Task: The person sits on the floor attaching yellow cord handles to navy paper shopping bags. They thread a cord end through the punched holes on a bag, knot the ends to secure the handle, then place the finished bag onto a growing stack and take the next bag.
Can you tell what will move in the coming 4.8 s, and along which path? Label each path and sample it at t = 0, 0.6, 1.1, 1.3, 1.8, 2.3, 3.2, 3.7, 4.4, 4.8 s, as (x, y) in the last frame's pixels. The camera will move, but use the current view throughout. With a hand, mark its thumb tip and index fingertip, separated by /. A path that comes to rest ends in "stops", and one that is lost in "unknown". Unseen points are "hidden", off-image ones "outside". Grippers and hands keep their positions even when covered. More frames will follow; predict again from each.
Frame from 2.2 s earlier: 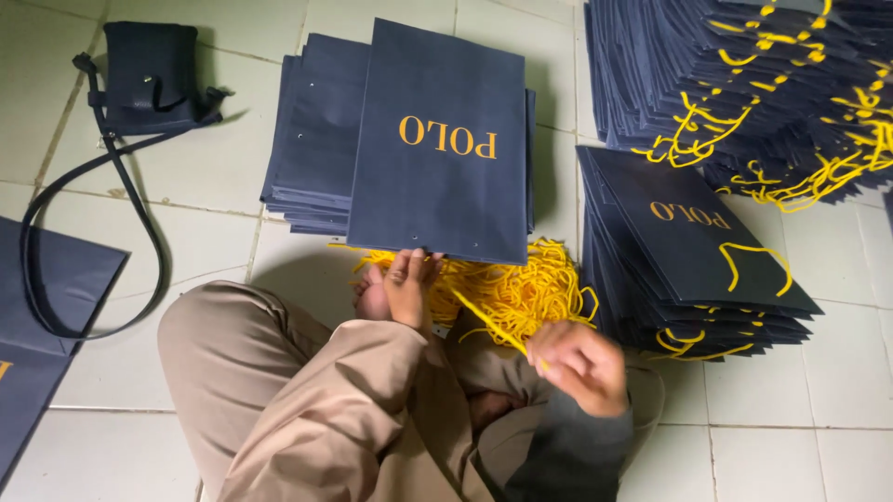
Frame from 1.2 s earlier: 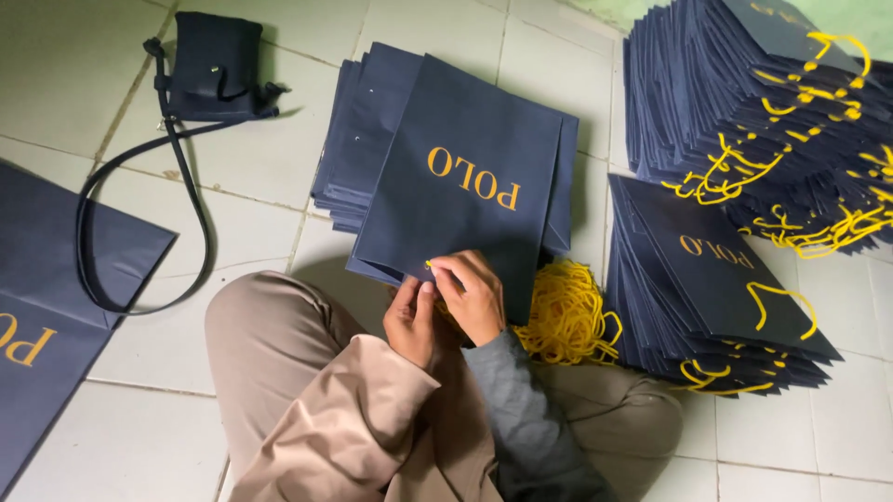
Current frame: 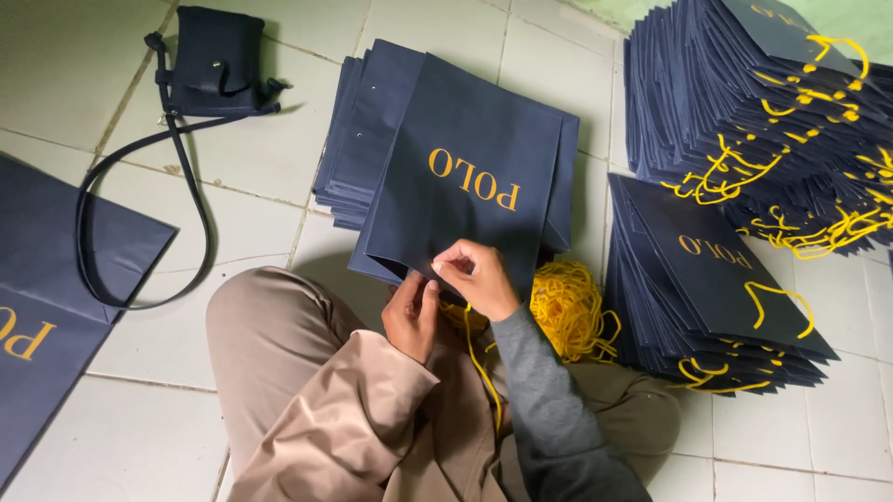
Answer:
navy POLO paper bag: (467, 187) (469, 183) (475, 179) (473, 182) (474, 183) (483, 177) (479, 174) (478, 174) (472, 176) (469, 176)
yellow handle cord: (477, 360) (475, 355) (468, 343) (470, 343) (450, 269) (455, 257) (486, 283) (496, 231) (474, 226) (468, 224)
left hand: (433, 286)/(430, 271) (430, 284)/(430, 273) (422, 266)/(425, 272) (423, 263)/(425, 270) (422, 270)/(422, 277) (418, 295)/(422, 298) (421, 277)/(419, 284) (467, 283)/(469, 281) (482, 297)/(469, 259) (476, 294)/(462, 261)
right hand: (440, 269)/(437, 264) (439, 265)/(440, 260) (440, 286)/(441, 231) (440, 281)/(444, 230) (435, 273)/(438, 236) (447, 258)/(455, 228) (551, 320)/(539, 302) (533, 270)/(529, 262) (499, 280)/(495, 269) (500, 279)/(492, 272)

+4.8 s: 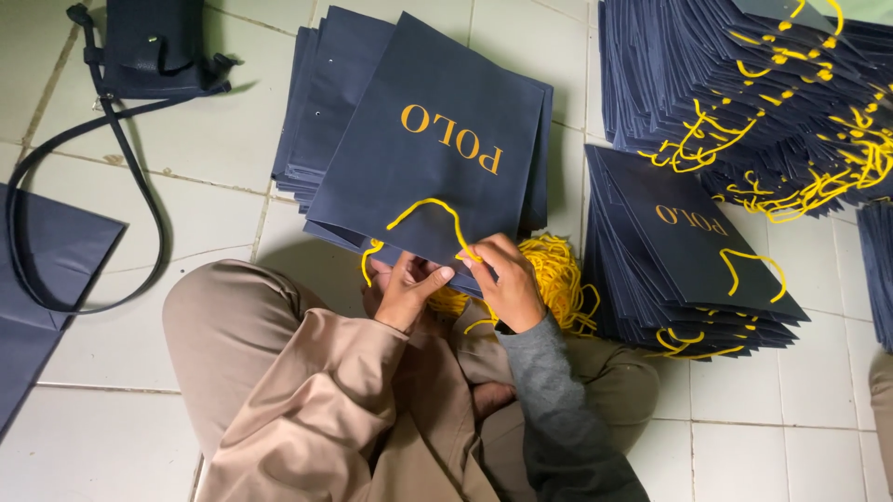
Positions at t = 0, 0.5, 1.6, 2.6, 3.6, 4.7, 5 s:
yellow handle cord: (434, 202) (426, 195) (424, 187) (420, 169) stops
left hand: (448, 275)/(432, 241) (446, 274)/(431, 242) (435, 267)/(425, 238) (434, 249)/(430, 246) (436, 246)/(429, 239) (446, 253)/(436, 237) (445, 252)/(437, 231)
right hand: (470, 260)/(461, 253) (459, 256)/(455, 252) (462, 260)/(459, 257) (458, 244)/(462, 241) (455, 240)/(461, 239) (473, 259)/(475, 248) (472, 257)/(465, 244)

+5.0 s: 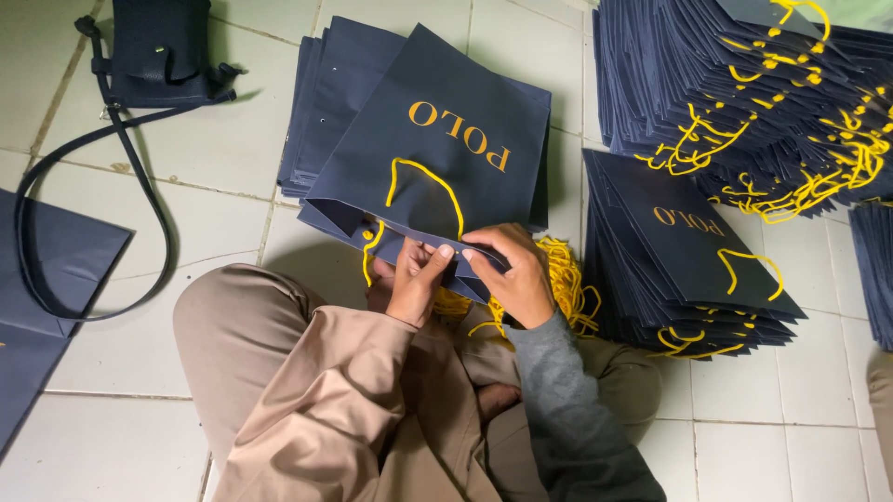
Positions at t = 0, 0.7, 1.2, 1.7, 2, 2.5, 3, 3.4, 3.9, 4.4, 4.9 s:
yellow handle cord: (426, 170) (425, 171) (426, 165) (430, 163) (432, 163) (442, 168) (444, 169) (445, 175) (437, 226) (413, 233) (412, 235)
left hand: (445, 251)/(437, 230) (444, 251)/(433, 236) (442, 248)/(433, 228) (450, 242)/(437, 225) (449, 243)/(438, 236) (457, 252)/(448, 252) (456, 245)/(446, 234) (455, 249)/(447, 239) (435, 235)/(431, 230) (457, 321)/(457, 300) (440, 306)/(438, 291)
right hand: (472, 254)/(465, 240) (466, 251)/(460, 238) (470, 250)/(465, 237) (460, 255)/(464, 255) (465, 247)/(462, 253) (476, 250)/(476, 252) (454, 279)/(457, 279) (447, 264)/(463, 263) (445, 369)/(447, 363) (468, 342)/(468, 330) (445, 303)/(443, 298)

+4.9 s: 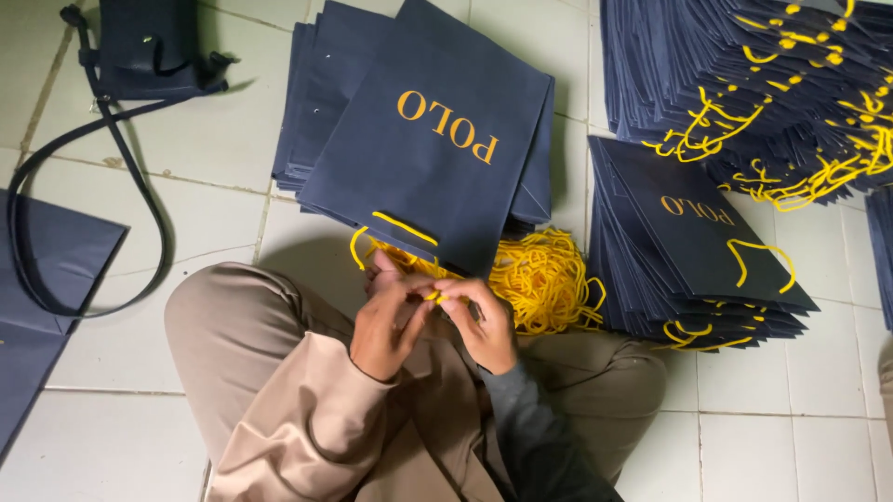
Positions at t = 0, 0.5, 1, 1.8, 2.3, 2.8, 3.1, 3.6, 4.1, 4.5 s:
yellow handle cord: (409, 230) (407, 229) (410, 228) (409, 227) (407, 228) (410, 227) (408, 228) (403, 224) (402, 228) (387, 225)
left hand: (438, 303)/(435, 288) (418, 294)/(416, 271) (422, 281)/(419, 283) (409, 278)/(411, 277) (412, 278)/(415, 277) (426, 283)/(425, 280) (433, 294)/(424, 279) (367, 251)/(366, 244) (375, 254)/(377, 251) (369, 247)/(371, 246)
right hand: (444, 299)/(441, 294) (429, 287)/(428, 279) (431, 287)/(429, 281) (430, 281)/(426, 278) (438, 279)/(432, 267) (448, 269)/(444, 278) (449, 277)/(443, 280) (436, 287)/(429, 272) (388, 269)/(385, 261) (381, 250)/(370, 243)

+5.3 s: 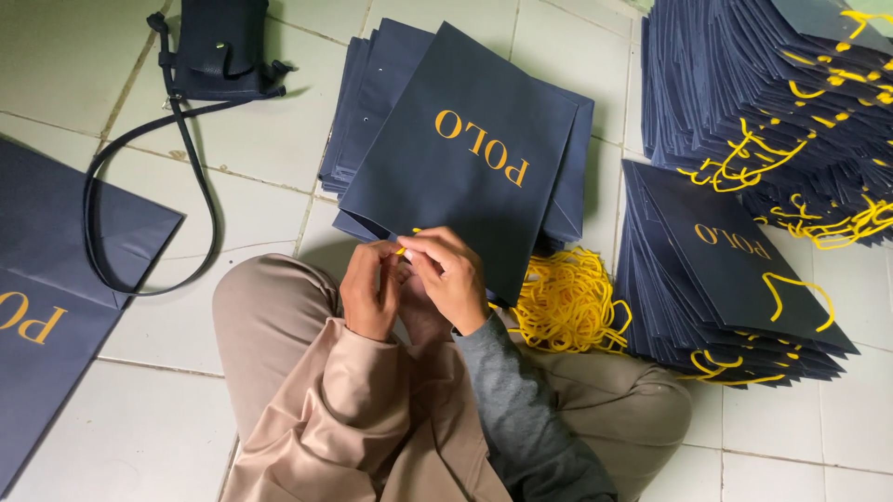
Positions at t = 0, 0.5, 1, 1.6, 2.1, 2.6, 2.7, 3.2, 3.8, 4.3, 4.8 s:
left hand: (396, 253)/(400, 250) (398, 251)/(395, 248) (393, 251)/(389, 250) (378, 248)/(384, 248) (402, 254)/(391, 241) (406, 252)/(401, 250) (403, 253)/(400, 250) (396, 251)/(395, 252) (393, 252)/(395, 251) (407, 260)/(386, 243) (396, 257)/(397, 254)
right hand: (410, 252)/(397, 240) (408, 246)/(405, 244) (407, 251)/(395, 246) (414, 248)/(410, 245) (413, 248)/(407, 244) (417, 243)/(415, 243) (416, 247)/(412, 244) (410, 255)/(406, 250) (402, 259)/(400, 248) (409, 258)/(402, 240) (417, 246)/(406, 249)

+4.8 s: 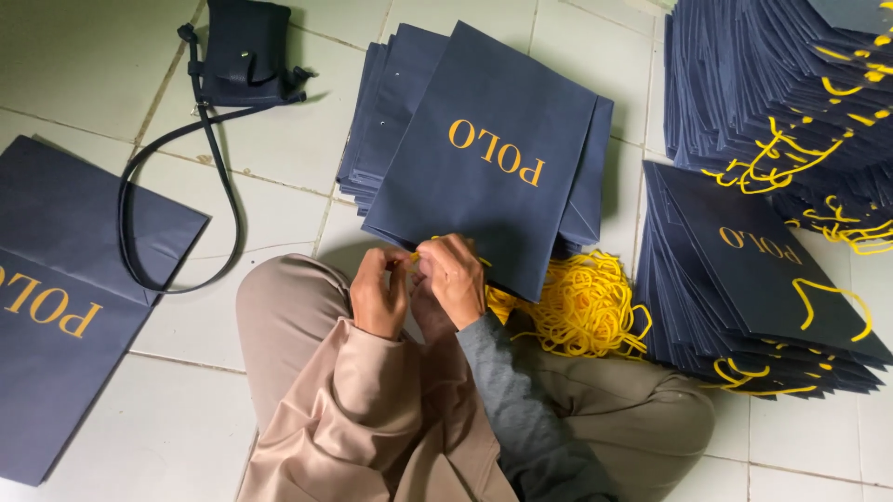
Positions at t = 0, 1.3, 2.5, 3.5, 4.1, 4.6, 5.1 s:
navy POLO paper bag: (486, 159) (479, 171) (531, 232) (748, 283) stops
yellow handle cord: (416, 257) (458, 251) (532, 258) (810, 312) stops
navy POLO paper bag: (402, 93) (402, 93) (402, 93) (402, 93) (402, 93) (453, 171) (470, 163)
left hand: (408, 259)/(408, 257) (452, 278)/(441, 284) (379, 254)/(433, 269) (709, 320)/(684, 278) (500, 263)/(482, 231) (350, 223)/(326, 201) (347, 205)/(353, 202)
right hand: (429, 248)/(418, 251) (477, 266)/(473, 268) (609, 326)/(608, 294) (887, 356)/(858, 358) (784, 294)/(789, 280) (419, 256)/(417, 228) (393, 216)/(383, 199)

